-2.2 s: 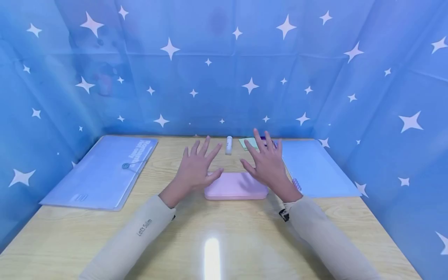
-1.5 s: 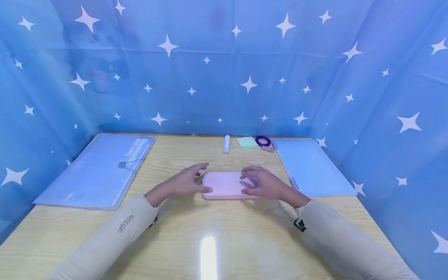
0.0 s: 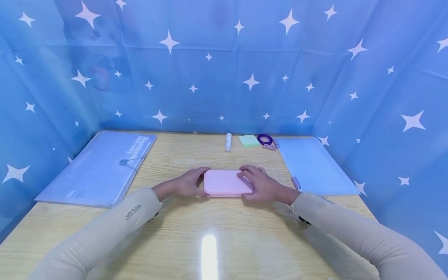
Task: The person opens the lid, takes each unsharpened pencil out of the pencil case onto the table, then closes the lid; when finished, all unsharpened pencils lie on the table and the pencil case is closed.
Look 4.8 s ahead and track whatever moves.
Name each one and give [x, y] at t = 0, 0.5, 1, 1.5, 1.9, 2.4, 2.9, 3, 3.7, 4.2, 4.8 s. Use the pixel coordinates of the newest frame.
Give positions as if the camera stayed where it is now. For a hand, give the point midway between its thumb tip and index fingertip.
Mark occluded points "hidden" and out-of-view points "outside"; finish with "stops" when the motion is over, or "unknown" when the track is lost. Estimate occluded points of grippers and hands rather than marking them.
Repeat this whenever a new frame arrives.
pink pencil case: [230, 183] [230, 183] [231, 183] [230, 182] [230, 181] [231, 181] [235, 182] [235, 181] [235, 175] stops
right hand: [245, 186] [244, 185] [245, 185] [245, 184] [245, 182] [246, 182] [246, 170] [249, 163] [261, 158] [251, 177] [252, 176]

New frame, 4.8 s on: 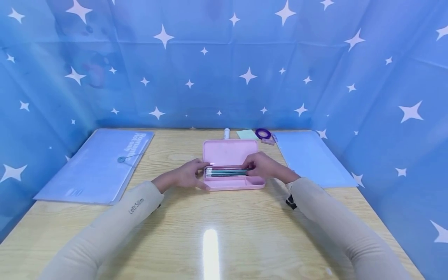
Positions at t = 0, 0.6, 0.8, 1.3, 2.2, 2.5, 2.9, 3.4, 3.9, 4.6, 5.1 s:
green striped pencil: hidden [234, 171] [235, 168] [242, 177] [240, 194] stops
right hand: [250, 172] [251, 172] [252, 170] [262, 178] [267, 193] [268, 194] [270, 197] [269, 192] [264, 178] [252, 171] [256, 174]

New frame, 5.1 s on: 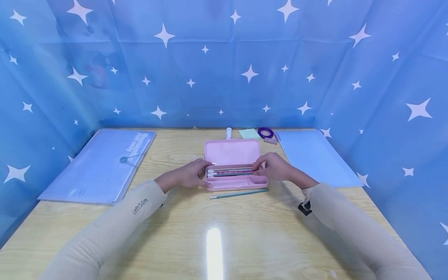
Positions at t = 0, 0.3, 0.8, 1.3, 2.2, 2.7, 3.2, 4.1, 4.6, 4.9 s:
red striped pencil: [237, 173] [242, 189] [240, 197] [241, 195] stops
red striped pencil: hidden hidden hidden hidden hidden [236, 171] [236, 171] [241, 197] stops
right hand: [259, 173] [265, 189] [262, 197] [269, 194] [272, 185] [258, 171] [260, 171] [268, 197] stops

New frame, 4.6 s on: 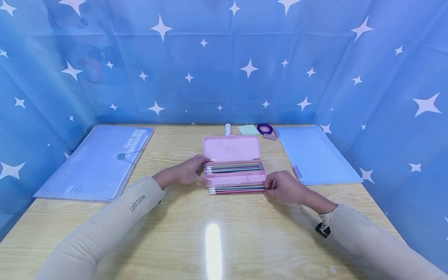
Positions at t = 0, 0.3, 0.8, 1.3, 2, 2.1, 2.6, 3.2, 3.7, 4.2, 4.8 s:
green striped pencil: hidden hidden hidden [235, 170] [236, 170] [236, 170] [240, 180] [242, 196] stops
right hand: [271, 193] [271, 193] [263, 179] [260, 170] [261, 171] [262, 170] [269, 180] [275, 196] [275, 192] [270, 181] [261, 172]

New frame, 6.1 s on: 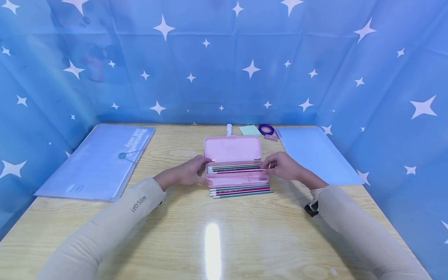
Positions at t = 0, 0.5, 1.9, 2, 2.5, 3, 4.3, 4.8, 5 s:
red striped pencil: [240, 172] [244, 194] [243, 198] stops
green striped pencil: hidden hidden hidden hidden hidden [236, 171] [243, 185] [246, 201] [245, 200]
right hand: [267, 173] [275, 191] [277, 197] [277, 197] [266, 181] [256, 170] [267, 186] [272, 201] [271, 200]

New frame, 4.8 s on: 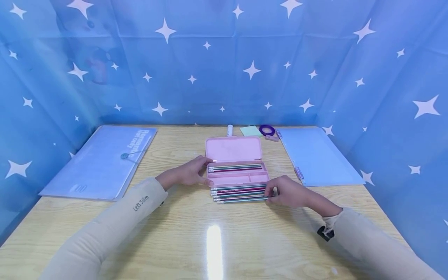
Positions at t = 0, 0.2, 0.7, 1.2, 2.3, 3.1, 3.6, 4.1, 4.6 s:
red striped pencil: hidden hidden hidden hidden [237, 170] [237, 170] [239, 172] [245, 196] [246, 203]
right hand: [272, 201] [271, 200] [270, 199] [269, 198] [258, 170] [258, 169] [263, 171] [272, 193] [272, 201]

